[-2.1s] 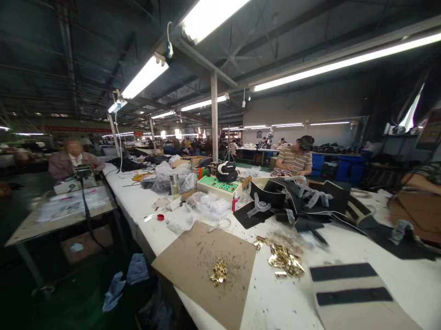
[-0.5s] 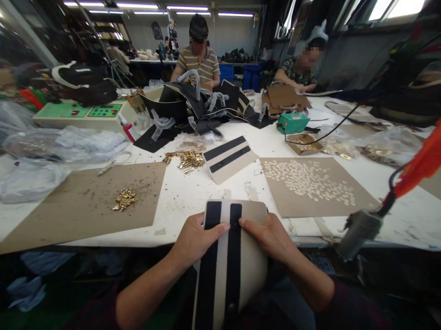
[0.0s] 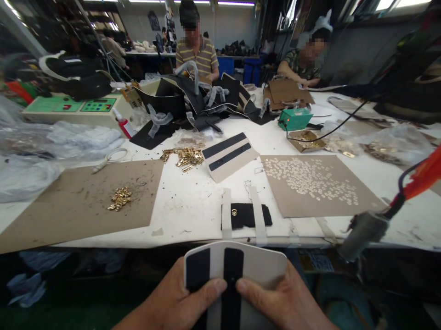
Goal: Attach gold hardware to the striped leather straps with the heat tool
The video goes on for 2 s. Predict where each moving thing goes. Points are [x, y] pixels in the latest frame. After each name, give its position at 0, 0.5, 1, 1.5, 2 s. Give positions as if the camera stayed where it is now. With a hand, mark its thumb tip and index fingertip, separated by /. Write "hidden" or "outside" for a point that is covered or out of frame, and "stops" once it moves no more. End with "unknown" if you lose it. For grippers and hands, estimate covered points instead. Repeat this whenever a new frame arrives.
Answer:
beige panel with black stripes: [233, 289] [227, 267] [233, 261] [235, 261] [234, 253]
left hand: [225, 283]/[230, 258] [232, 215]/[232, 216] [228, 211]/[231, 207] [229, 212]/[230, 208] [229, 213]/[230, 201]
right hand: [239, 278]/[236, 262] [240, 212]/[241, 214] [240, 208]/[240, 211] [240, 211]/[242, 207] [239, 210]/[240, 205]

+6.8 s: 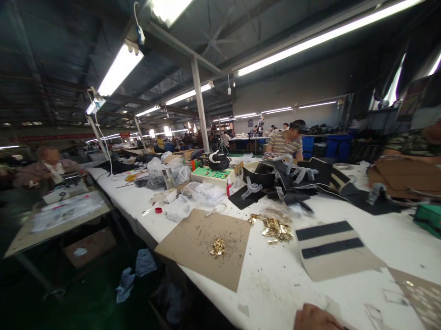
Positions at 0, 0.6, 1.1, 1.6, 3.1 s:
gray corded tool with orange strap: hidden hidden outside [413, 302] outside

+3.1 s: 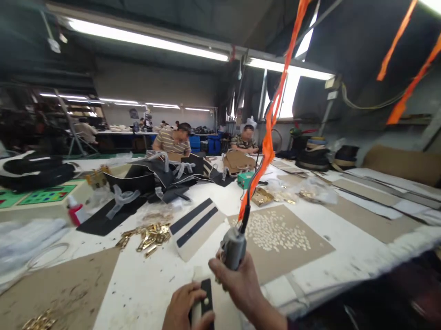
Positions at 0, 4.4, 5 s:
gray corded tool with orange strap: [233, 250] [303, 292] [303, 292]

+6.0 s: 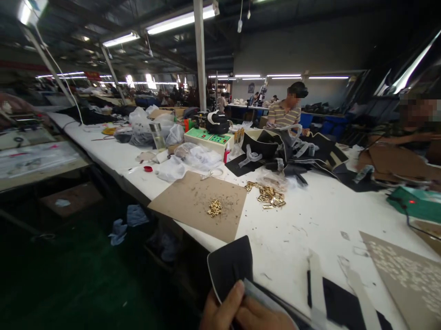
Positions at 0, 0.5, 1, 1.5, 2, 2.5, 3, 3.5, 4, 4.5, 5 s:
beige panel with black stripes: hidden hidden [218, 281] [269, 286] [273, 287] [273, 290] [274, 290] [275, 291] [279, 295] [275, 292] [350, 324]
small gold hardware piece: hidden [221, 213] [235, 216] [336, 277] hidden hidden hidden hidden [331, 283] hidden hidden

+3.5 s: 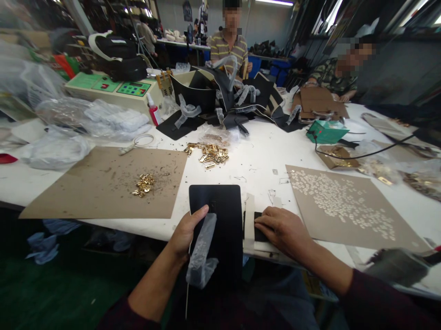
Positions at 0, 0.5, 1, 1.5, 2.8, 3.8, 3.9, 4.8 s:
beige panel with black stripes: [216, 246] [217, 249] [210, 265] [288, 286] [265, 269] [263, 282] [263, 283] [265, 292]
left hand: [211, 206]/[216, 201] [210, 209]/[216, 207] [203, 217]/[214, 211] [267, 260]/[257, 216] [261, 229]/[261, 229] [264, 235]/[258, 228] [265, 235]/[258, 227] [263, 257]/[264, 250]
right hand: [259, 224]/[257, 226] [258, 225]/[256, 228] [252, 243]/[248, 229] [280, 258]/[260, 235] [268, 229]/[266, 230] [270, 235]/[265, 230] [270, 233]/[266, 229] [272, 254]/[265, 245]

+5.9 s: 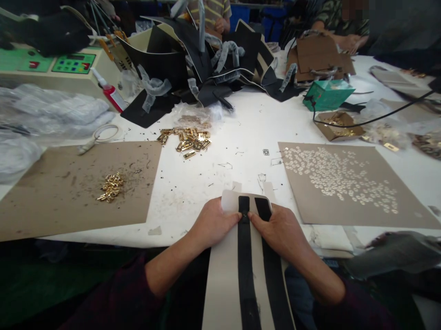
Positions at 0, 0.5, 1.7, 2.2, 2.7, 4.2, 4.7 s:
beige panel with black stripes: [245, 266] [244, 266] [252, 209] [250, 225] [248, 245] [253, 225] [253, 223]
left hand: [240, 214]/[242, 210] [236, 212]/[230, 183] [246, 227]/[243, 217] unknown

